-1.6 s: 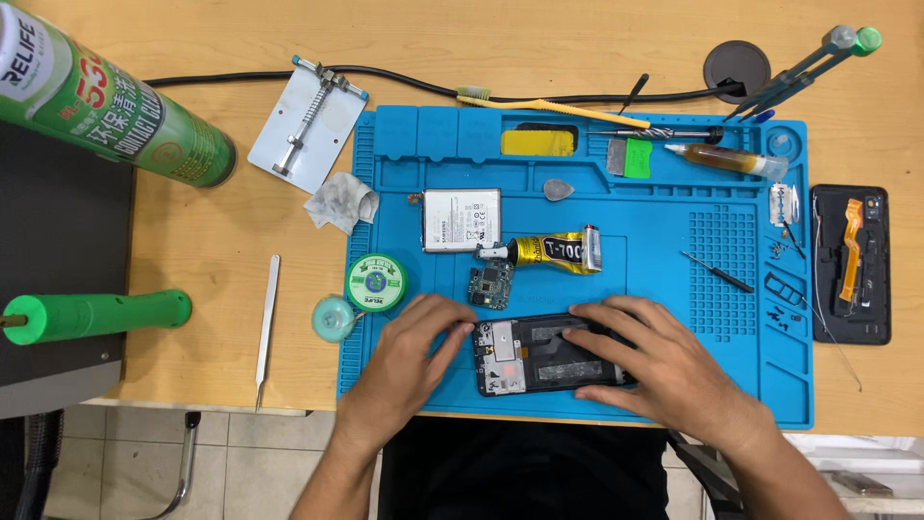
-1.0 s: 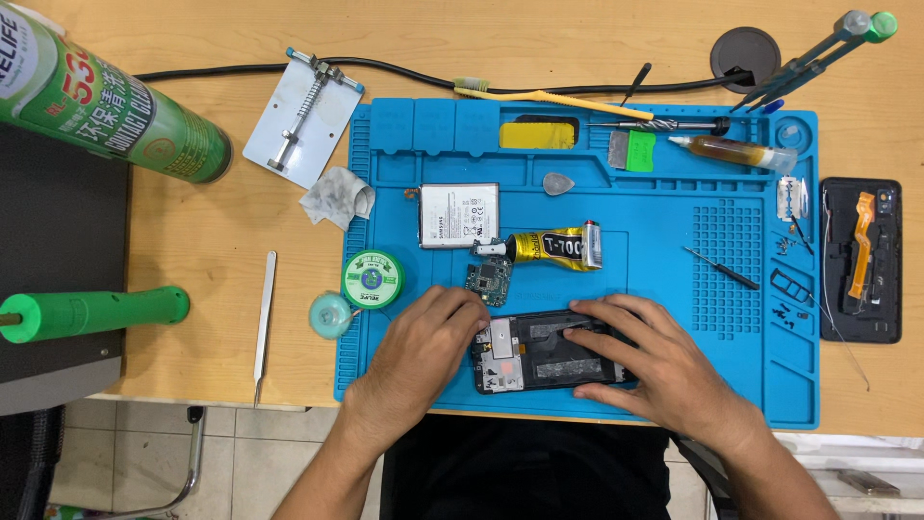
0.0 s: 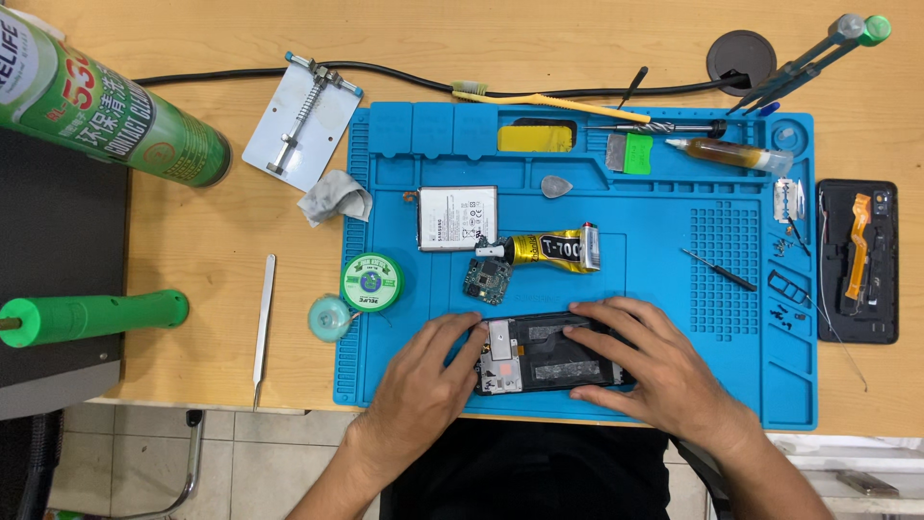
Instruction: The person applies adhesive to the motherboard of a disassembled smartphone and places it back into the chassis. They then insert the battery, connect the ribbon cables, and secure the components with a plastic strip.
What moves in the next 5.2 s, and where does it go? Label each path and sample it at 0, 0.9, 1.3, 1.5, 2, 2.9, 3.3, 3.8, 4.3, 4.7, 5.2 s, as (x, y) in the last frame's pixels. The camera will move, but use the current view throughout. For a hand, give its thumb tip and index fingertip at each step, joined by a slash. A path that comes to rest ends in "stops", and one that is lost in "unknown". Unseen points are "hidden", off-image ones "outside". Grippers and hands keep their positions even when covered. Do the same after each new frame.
white phone battery: (458, 218) (461, 209) (426, 211) (428, 199) (425, 199) (425, 199) (430, 199) (449, 241) (556, 354) (571, 353) (571, 353)
green phone motherboard: (487, 277) (487, 277) (487, 277) (487, 277) (468, 283) (499, 357) stops
black ribbon cable: hidden (570, 344) hidden hidden hidden hidden hidden (610, 322) (627, 320) (625, 322) (613, 326)
left hand: (475, 358)/(485, 327) (444, 248)/(458, 188) (425, 247)/(415, 175) (432, 246)/(433, 188) (461, 317)/(463, 260) (517, 421)/(508, 370) (430, 245)/(422, 206) (457, 282)/(437, 226) (556, 392)/(548, 341) (567, 388)/(566, 340) (547, 387)/(542, 331)

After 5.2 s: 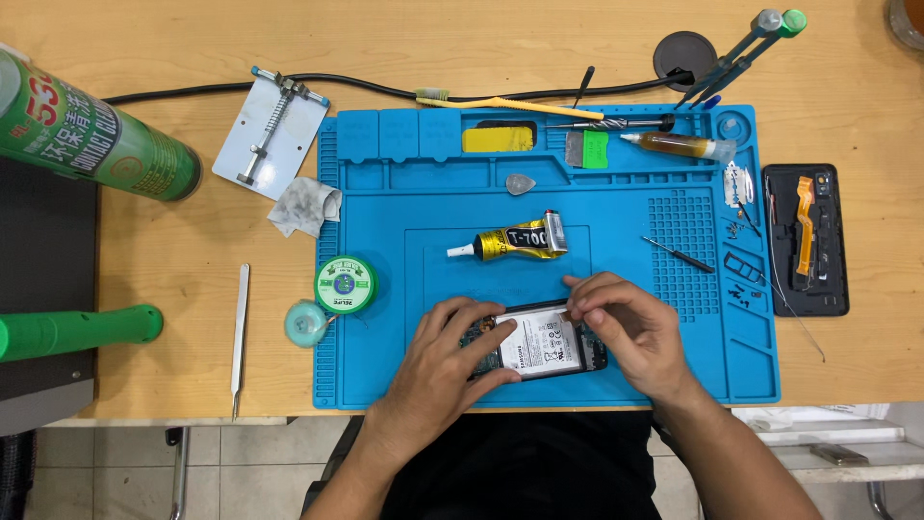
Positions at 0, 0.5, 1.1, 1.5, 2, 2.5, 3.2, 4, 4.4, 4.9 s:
black ribbon cable: (575, 312) (537, 333) stops
thin dark antenna cable: (797, 318) (797, 318) (797, 318) (797, 318) (797, 318) (797, 318) (797, 318) (797, 318) (793, 319) (745, 309)
left hand: (518, 377)/(511, 323) (459, 354)/(471, 319) (452, 360)/(486, 328) (487, 371)/(480, 315) (488, 371)/(480, 318) (491, 388)/(491, 346) (492, 389)/(492, 347) (501, 399)/(495, 337) (487, 384)/(476, 320) (490, 373)/(478, 329)
right hand: (590, 317)/(576, 310) (556, 356)/(538, 335) (545, 366)/(535, 342) (544, 386)/(537, 365) (547, 388)/(535, 359) (538, 391)/(518, 350) (619, 340)/(616, 306) (647, 322)/(641, 291) (800, 338)/(813, 321) (765, 326)/(768, 317)

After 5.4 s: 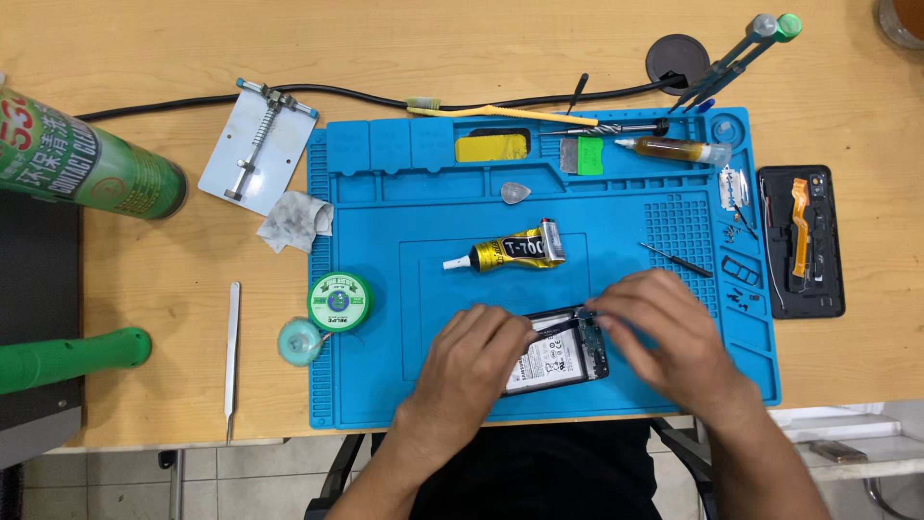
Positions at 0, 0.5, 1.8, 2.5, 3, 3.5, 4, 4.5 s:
thin dark antenna cable: (560, 312) (559, 306) (516, 312) (540, 355) (506, 321) (490, 322) stops
left hand: (536, 340)/(528, 336) (526, 320)/(524, 320) (466, 303)/(468, 309) (537, 364)/(551, 328) (491, 333)/(485, 325) (467, 364)/(468, 332) (464, 364)/(472, 331) (464, 366)/(476, 332)
right hand: (593, 325)/(591, 309) (600, 310)/(590, 298) (576, 325)/(568, 305) (543, 390)/(533, 386) (530, 324)/(521, 307) (519, 326)/(515, 309) stops

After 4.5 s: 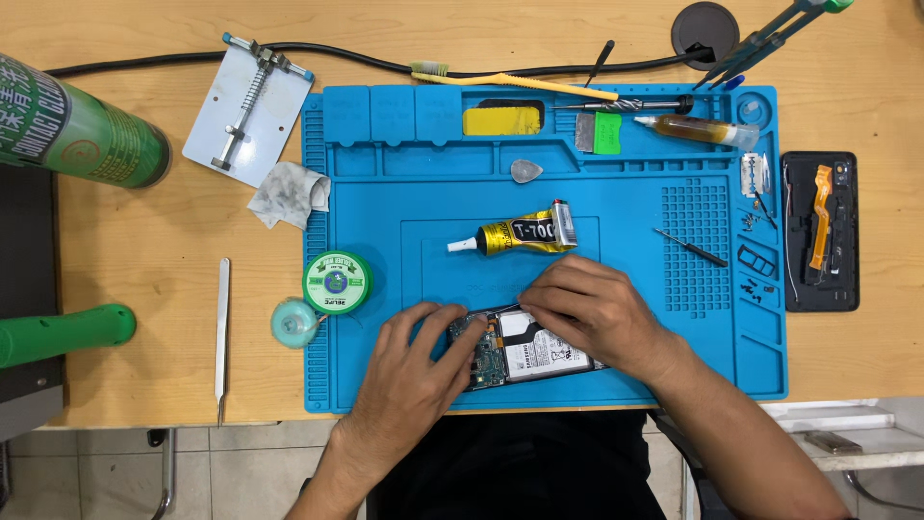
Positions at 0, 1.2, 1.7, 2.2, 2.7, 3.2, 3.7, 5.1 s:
left hand: (467, 353)/(481, 318) (467, 351)/(478, 314) (467, 361)/(483, 319) (473, 354)/(481, 319) (481, 354)/(492, 314) (477, 355)/(479, 323) (477, 355)/(479, 322) (554, 386)/(539, 302)
right hand: (521, 315)/(519, 299) (520, 316)/(518, 300) (520, 318)/(520, 301) (516, 336)/(506, 312) (518, 321)/(512, 310) (494, 312)/(510, 304) (501, 311)/(492, 292) (631, 283)/(623, 265)

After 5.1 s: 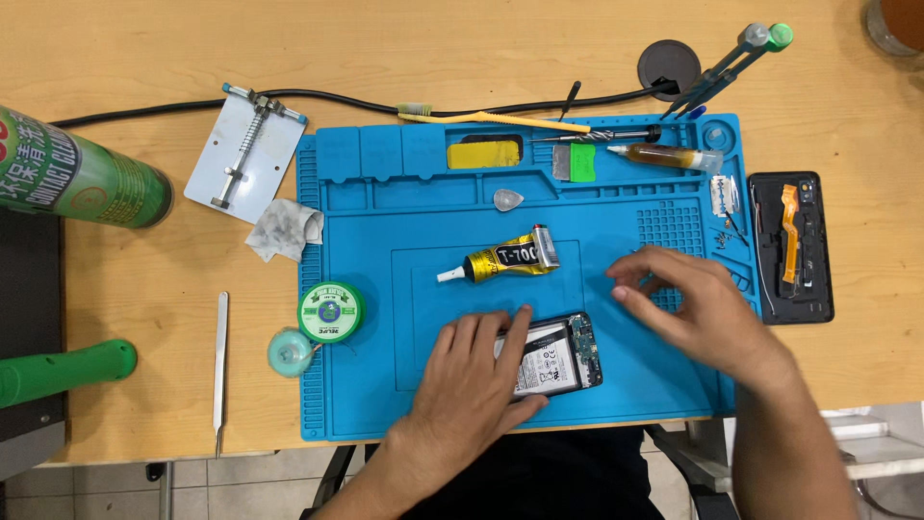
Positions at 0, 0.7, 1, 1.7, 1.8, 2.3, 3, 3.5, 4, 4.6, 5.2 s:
open smartphone chassis: (528, 358) (581, 382) (562, 368) (555, 342) (555, 342) (556, 347) (570, 377) (562, 366) (561, 371) (559, 379) (558, 383)
white phone battery: (539, 360) (582, 385) (561, 371) (556, 342) (556, 342) (556, 347) (572, 382) (563, 368) (560, 375) (554, 384) (552, 387)
green phone motherboard: hidden (571, 443) (551, 422) (547, 394) (547, 394) (547, 397) (560, 411) (548, 407) stops
black ribbon cable: (540, 342) (555, 367) (540, 366) (537, 339) (537, 339) (537, 343) (554, 374) (544, 361) (545, 368) (542, 374) (540, 378)
thin dark antenna cable: hidden (529, 359) (515, 343) (514, 314) (514, 314) hidden hidden hidden hidden hidden hidden
left hand: (546, 402)/(528, 320) (564, 394)/(545, 341) (525, 329)/(528, 298) (519, 313)/(517, 281) (519, 314)/(517, 282) (524, 317)/(521, 293) (547, 364)/(545, 348) (527, 340)/(529, 332) (521, 343)/(525, 324) (529, 363)/(520, 350) (526, 365)/(517, 352)
right hand: (613, 299)/(606, 282) (593, 327)/(574, 306) (563, 313)/(554, 294) (566, 283)/(550, 263) (566, 281)/(551, 262) (561, 291)/(557, 273) (589, 351)/(579, 341) (565, 325)/(571, 301) (563, 338)/(570, 315) (562, 364)/(569, 347) (560, 368)/(569, 353)

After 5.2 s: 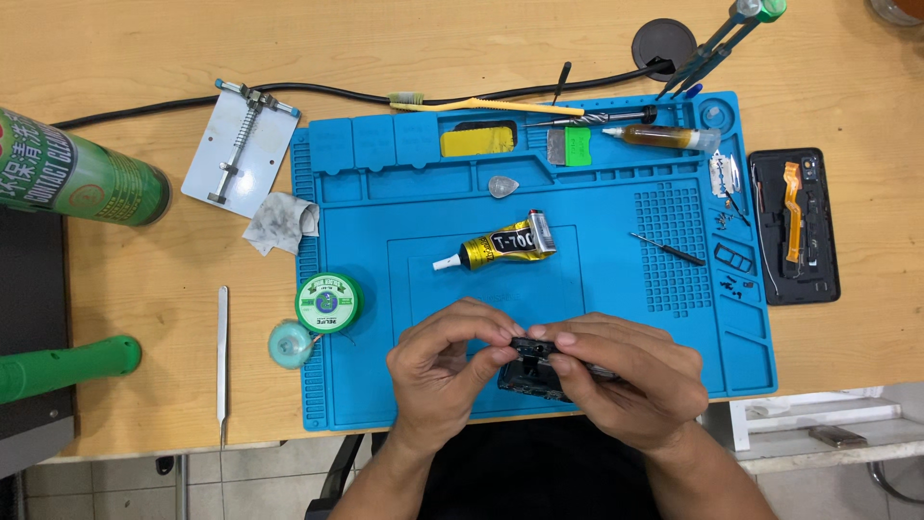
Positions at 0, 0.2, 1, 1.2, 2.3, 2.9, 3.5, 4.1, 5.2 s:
open smartphone chassis: (546, 370) (544, 372) (539, 375) (532, 372) (524, 385) (546, 385) (542, 388) (567, 336) (541, 350)
white phone battery: (541, 374) (541, 376) (536, 379) hidden hidden (547, 389) (557, 363) (565, 342) (548, 340)
black ribbon cable: (528, 365) (528, 369) (526, 372) hidden hidden (534, 382) (543, 353) (549, 330) (530, 326)
thin white antenna cable: (761, 230) (761, 230) (761, 230) (761, 230) (761, 230) (761, 230) (761, 230) (761, 230) (818, 200)
left hand: (516, 353)/(506, 341) (514, 357)/(507, 344) (513, 360)/(502, 347) (510, 359)/(498, 349) (498, 373)/(488, 362) (510, 363)/(510, 355) (520, 373)/(510, 366) (581, 386)/(530, 291) (531, 355)/(512, 304)
right hand: (549, 355)/(558, 340) (549, 358)/(558, 343) (548, 358)/(553, 351) (546, 359)/(550, 357) (538, 375)/(538, 375) (563, 361)/(568, 355) (567, 381)/(566, 379) (612, 302)/(619, 283) (812, 214)/(809, 221)

